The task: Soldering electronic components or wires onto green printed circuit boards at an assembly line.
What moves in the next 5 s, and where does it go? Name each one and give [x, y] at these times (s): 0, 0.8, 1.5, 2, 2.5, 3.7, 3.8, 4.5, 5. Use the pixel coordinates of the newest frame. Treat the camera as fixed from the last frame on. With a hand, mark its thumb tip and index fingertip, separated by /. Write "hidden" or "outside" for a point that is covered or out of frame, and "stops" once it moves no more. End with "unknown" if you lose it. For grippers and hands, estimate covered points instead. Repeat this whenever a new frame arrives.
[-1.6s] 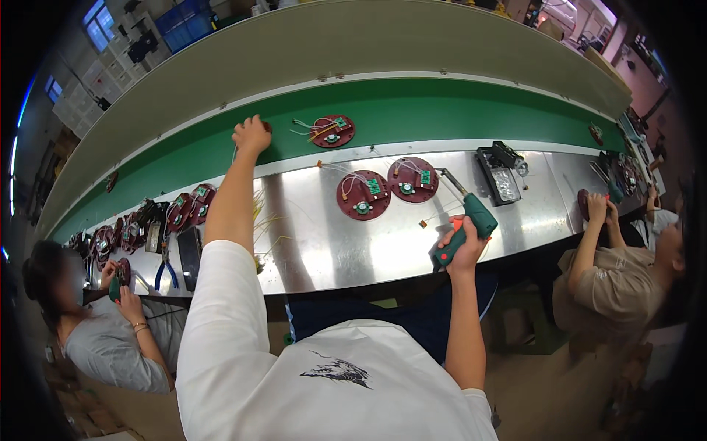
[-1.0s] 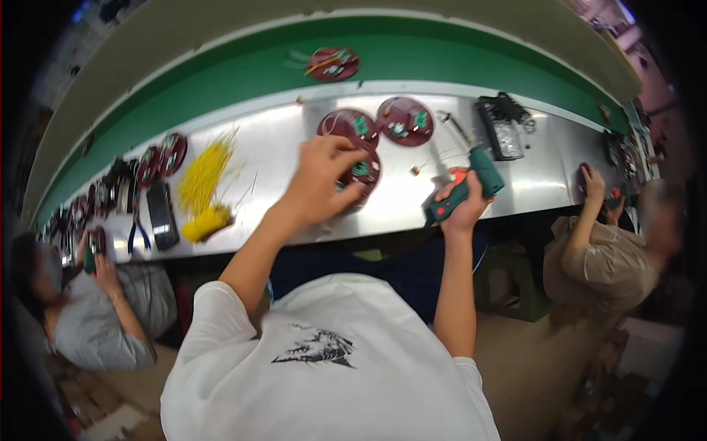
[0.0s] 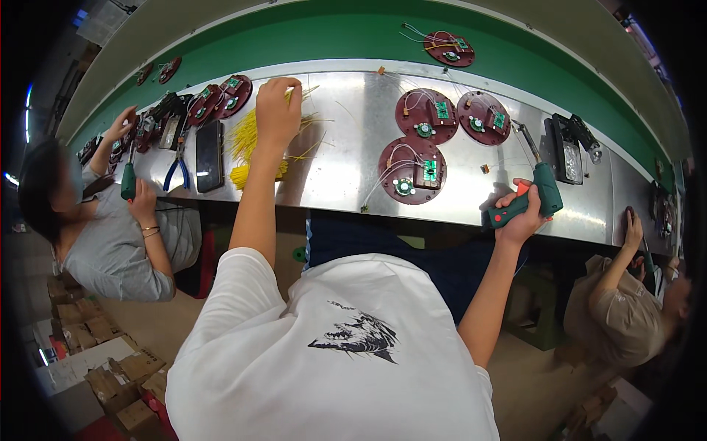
green soldering gun: [541, 190] [540, 190] [481, 246] [477, 244] [486, 241] [491, 245] [491, 245] [481, 250] [477, 247]
short yellow wires: [305, 93] [389, 117] [423, 166] [420, 166] hidden [417, 167] [416, 167] [422, 170] [419, 173]
left hand: [298, 88]/[297, 84] [365, 105]/[368, 96] [407, 177]/[411, 171] [408, 178]/[410, 172] unknown
right hand: [535, 188]/[521, 182] [534, 190]/[522, 183] [459, 257]/[466, 237] [458, 255]/[462, 235] [466, 253]/[467, 233] [471, 254]/[475, 230] [471, 255]/[474, 230] [460, 258]/[466, 235] [456, 257]/[459, 241]

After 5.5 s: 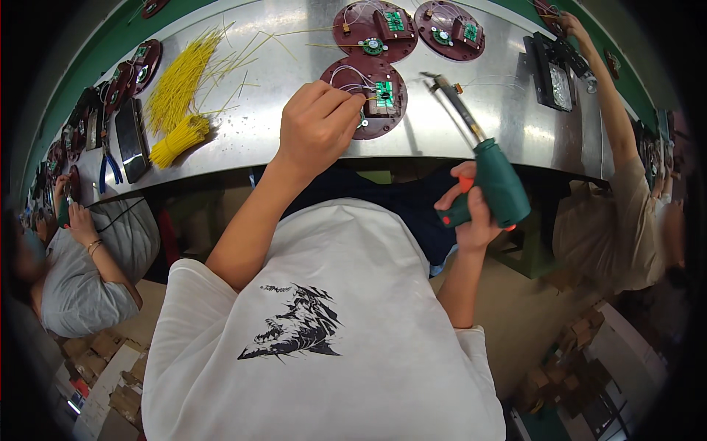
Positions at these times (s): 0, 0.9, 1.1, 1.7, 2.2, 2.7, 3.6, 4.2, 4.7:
green soldering gun: [497, 179] [533, 124] [531, 121] [536, 133] [535, 133] [537, 134] [532, 134] [534, 125] [536, 131]
maroon disc with circuit board: [363, 97] [363, 97] [366, 98] outside hidden hidden hidden hidden hidden
maroon disc with circuit board: [155, 7] [155, 7] [155, 7] [155, 7] [155, 7] [155, 7] outside [347, 102] [349, 109]
short yellow wires: [370, 98] [380, 99] [384, 99] outside hidden hidden hidden hidden hidden
single thin yellow wire: [333, 45] [333, 45] [333, 45] [333, 45] [362, 44] hidden hidden hidden hidden
left hand: [352, 112]/[361, 99] [353, 108]/[360, 98] [354, 100]/[356, 78] outside [355, 50]/[350, 47] [321, 32]/[317, 31] outside [360, 122]/[369, 86] [204, 57]/[201, 53]
right hand: [473, 188]/[468, 163] [527, 122]/[505, 113] [526, 120]/[504, 110] [528, 129]/[511, 118] stops

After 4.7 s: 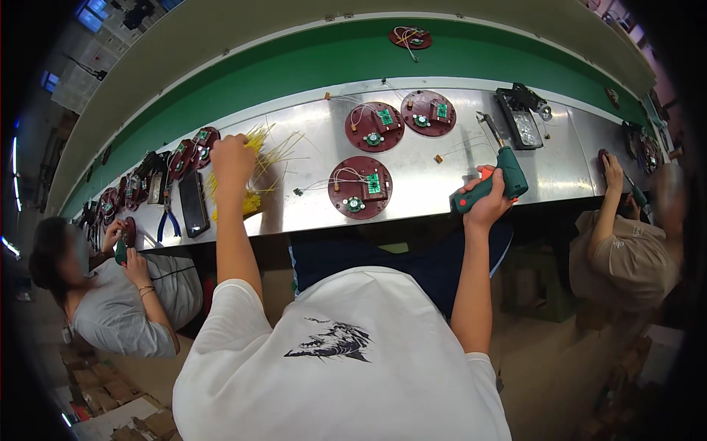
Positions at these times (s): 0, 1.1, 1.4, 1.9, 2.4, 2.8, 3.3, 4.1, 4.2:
green soldering gun: [508, 173] [490, 189] [448, 222] [444, 225] [446, 223] [464, 217] [456, 222] [438, 241] [437, 240]
short yellow wires: hidden [349, 172] [347, 176] [348, 177] [345, 180] [346, 182] [348, 184] [355, 186] [355, 186]
left hand: [253, 148]/[250, 145] [342, 174]/[341, 170] [353, 191]/[352, 186] [358, 194]/[358, 188] stops
right hand: [499, 172]/[487, 168] [480, 197]/[467, 183] [435, 240]/[431, 218] [432, 243]/[427, 224] [433, 243]/[427, 225] [449, 233]/[443, 211] [441, 237]/[437, 214] [422, 253]/[421, 236] [421, 253]/[418, 237]

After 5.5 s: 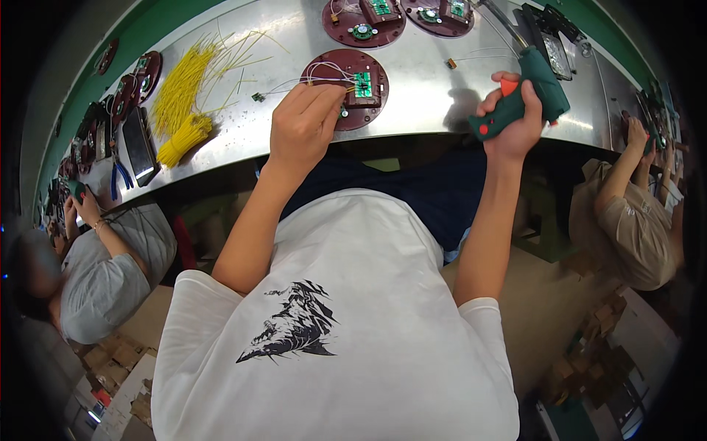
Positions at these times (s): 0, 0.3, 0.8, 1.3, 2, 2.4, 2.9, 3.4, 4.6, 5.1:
green soldering gun: [538, 86] [529, 81] [540, 94] [541, 85] [542, 88] [539, 90] [537, 88] [520, 76] [467, 78] [461, 73]
maroon disc with circuit board: [345, 89] [345, 89] [358, 50] outside outside outside outside outside hidden hidden
short yellow wires: [349, 88] [355, 78] [368, 26] outside outside outside outside outside hidden hidden
short yellow wires: hidden hidden hidden hidden hidden hidden [206, 37] [352, 5] [365, 26] [365, 28]
left hand: [339, 100]/[342, 91] [339, 100]/[338, 88] [344, 73]/[345, 32] [334, 27]/outside [236, 41]/[226, 35] [202, 62]/[189, 67] [199, 43]/[198, 40] [355, 12]/[346, 1] [357, 32]/[357, 27] [357, 33]/[356, 29]
right hand: [529, 84]/[504, 77] [524, 82]/[499, 77] [533, 92]/[511, 83] [534, 83]/[511, 77] [535, 85]/[511, 78] [533, 88]/[510, 81] [531, 88]/[506, 81] [514, 81]/[492, 75] [444, 94]/[442, 72] [440, 89]/[437, 69]

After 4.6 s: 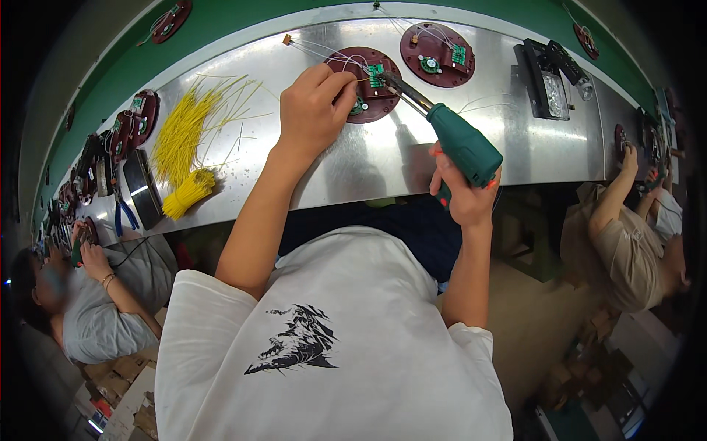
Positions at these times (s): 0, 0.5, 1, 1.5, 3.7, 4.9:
green soldering gun: [462, 141] [456, 136] [466, 135] [526, 128] hidden [460, 131]
right hand: [438, 159]/[437, 133] [434, 154]/[432, 130] [443, 151]/[438, 133] [513, 132]/[492, 128] unknown

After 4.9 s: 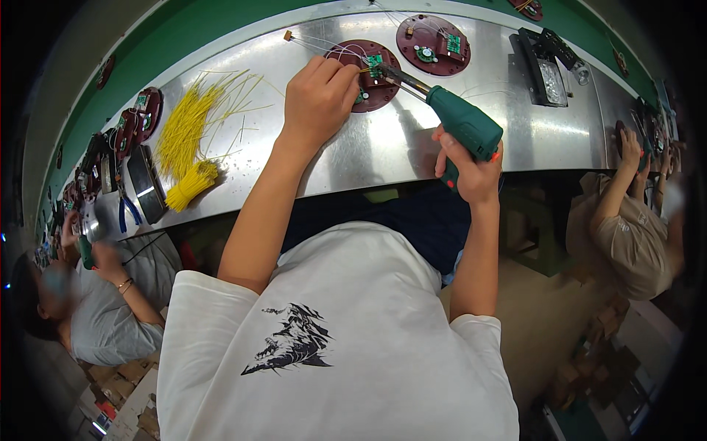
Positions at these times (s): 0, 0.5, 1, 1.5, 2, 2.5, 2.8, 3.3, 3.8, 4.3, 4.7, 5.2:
green soldering gun: [462, 120] [469, 116] [533, 110] [535, 110] [532, 112] [541, 135] [541, 134] [533, 121] [541, 125] [550, 142] [473, 143] [456, 166]
maroon disc with circuit board: [362, 75] [362, 75] [362, 75] [362, 75] [362, 75] [350, 7] outside outside outside hidden hidden hidden
maroon disc with circuit board: outside outside outside outside outside outside outside outside [379, 31] [333, 119] stops
short yellow wires: [365, 71] [363, 73] [363, 74] [370, 74] [366, 75] outside outside outside outside hidden hidden hidden
left hand: [354, 78]/[355, 73] [355, 80]/[358, 73] [356, 81]/[359, 75] [356, 82]/[358, 74] [338, 65]/[336, 56] [342, 25]/outside outside outside [357, 22]/[347, 38] [308, 127]/[307, 108] [333, 124]/[332, 112] [331, 125]/[333, 119]
right hand: [443, 138]/[437, 118] [449, 135]/[442, 117] [522, 115]/[502, 103] [530, 116]/[507, 110] [527, 116]/[505, 110] [534, 131]/[514, 120] [535, 132]/[516, 121] [524, 118]/[509, 109] [532, 122]/[512, 112] [544, 139]/[521, 123] [451, 163]/[447, 129] [436, 185]/[430, 156]

